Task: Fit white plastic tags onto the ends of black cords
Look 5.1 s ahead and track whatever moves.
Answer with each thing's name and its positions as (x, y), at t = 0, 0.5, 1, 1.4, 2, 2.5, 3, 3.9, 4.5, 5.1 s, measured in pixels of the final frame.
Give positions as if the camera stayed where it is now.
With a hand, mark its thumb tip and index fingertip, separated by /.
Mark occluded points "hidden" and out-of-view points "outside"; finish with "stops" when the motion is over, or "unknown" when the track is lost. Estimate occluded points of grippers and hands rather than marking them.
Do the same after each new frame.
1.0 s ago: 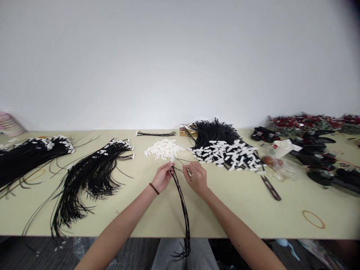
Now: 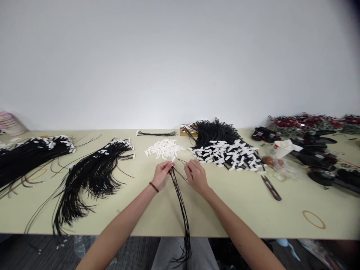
left hand: (173, 163)/(175, 166) (177, 166)/(178, 171) (179, 167)/(180, 172) (172, 163)/(174, 165) (176, 166)/(177, 167) (175, 164)/(176, 167) (173, 163)/(173, 165) (173, 162)/(174, 165) (173, 163)/(174, 164) (175, 163)/(176, 167)
right hand: (186, 166)/(186, 172) (184, 168)/(183, 172) (184, 167)/(183, 172) (179, 173)/(174, 171) (180, 173)/(175, 173) (181, 171)/(176, 169) (220, 150)/(218, 145) (184, 168)/(185, 172) stops

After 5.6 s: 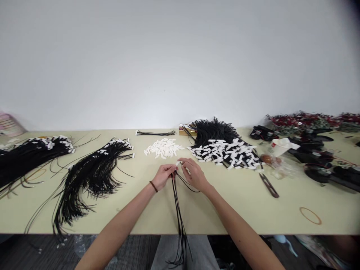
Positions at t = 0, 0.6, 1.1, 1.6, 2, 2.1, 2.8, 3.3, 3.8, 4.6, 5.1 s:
left hand: (178, 166)/(179, 171) (176, 164)/(178, 170) (176, 163)/(176, 169) (172, 161)/(173, 165) (170, 159)/(171, 162) (170, 159)/(172, 162) (170, 160)/(172, 161) (171, 160)/(173, 163) (178, 165)/(178, 171) (179, 167)/(179, 171) (173, 162)/(174, 165)
right hand: (184, 168)/(183, 171) (179, 174)/(173, 173) (179, 172)/(173, 171) unknown

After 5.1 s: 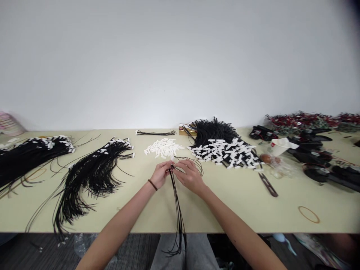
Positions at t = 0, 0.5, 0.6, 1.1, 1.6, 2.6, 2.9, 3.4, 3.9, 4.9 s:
left hand: (173, 162)/(174, 164) (172, 161)/(174, 165) (171, 160)/(172, 163) (172, 160)/(172, 163) (170, 159)/(172, 162) (171, 160)/(172, 162) (171, 160)/(172, 162) (175, 162)/(176, 167) (179, 167)/(179, 172) (174, 162)/(175, 166)
right hand: (177, 172)/(172, 171) (178, 171)/(174, 169) (185, 163)/(181, 163) (193, 158)/(190, 155) (184, 167)/(182, 169) (184, 167)/(183, 168) (184, 166)/(183, 169) (185, 165)/(185, 167) (184, 167)/(182, 170) (213, 148)/(210, 147)

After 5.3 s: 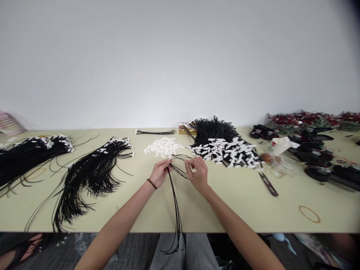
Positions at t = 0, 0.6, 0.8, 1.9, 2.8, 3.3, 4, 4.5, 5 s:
left hand: (171, 160)/(173, 162) (172, 160)/(174, 162) (172, 160)/(174, 162) (171, 159)/(173, 163) (170, 159)/(172, 162) (171, 159)/(173, 162) (172, 160)/(174, 163) (174, 162)/(176, 166) (177, 166)/(178, 171)

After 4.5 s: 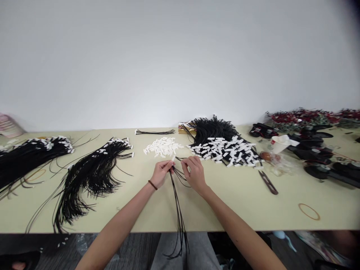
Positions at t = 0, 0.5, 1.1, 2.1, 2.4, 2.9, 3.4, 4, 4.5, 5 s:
left hand: (174, 162)/(175, 166) (177, 165)/(177, 170) (171, 160)/(172, 162) (169, 158)/(169, 160) (169, 159)/(170, 160) (171, 160)/(172, 161) (173, 161)/(174, 162) (172, 161)/(174, 162) (173, 162)/(176, 165) (176, 164)/(178, 169)
right hand: (183, 163)/(181, 165) (183, 166)/(181, 168) (176, 172)/(170, 170) (195, 154)/(191, 158) (213, 147)/(211, 141) (182, 166)/(178, 166) (182, 167)/(179, 166) (182, 166)/(180, 165) (181, 166)/(180, 166) (181, 166)/(181, 170)

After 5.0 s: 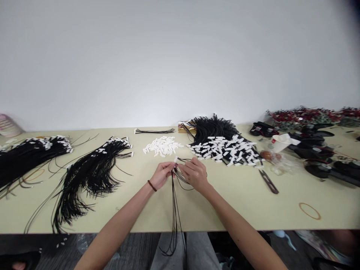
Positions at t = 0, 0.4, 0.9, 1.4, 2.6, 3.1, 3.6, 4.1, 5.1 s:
left hand: (176, 164)/(178, 168) (174, 161)/(176, 163) (173, 160)/(175, 162) (169, 159)/(171, 161) (172, 160)/(174, 161) (172, 160)/(174, 162) (175, 163)/(178, 168) (175, 162)/(179, 165) (171, 159)/(174, 161)
right hand: (180, 166)/(181, 169) (175, 174)/(171, 173) (173, 173)/(168, 174) (204, 151)/(201, 148) (182, 165)/(183, 169) (183, 163)/(184, 169) (180, 166)/(179, 168) (181, 163)/(179, 163) (175, 170)/(172, 171)

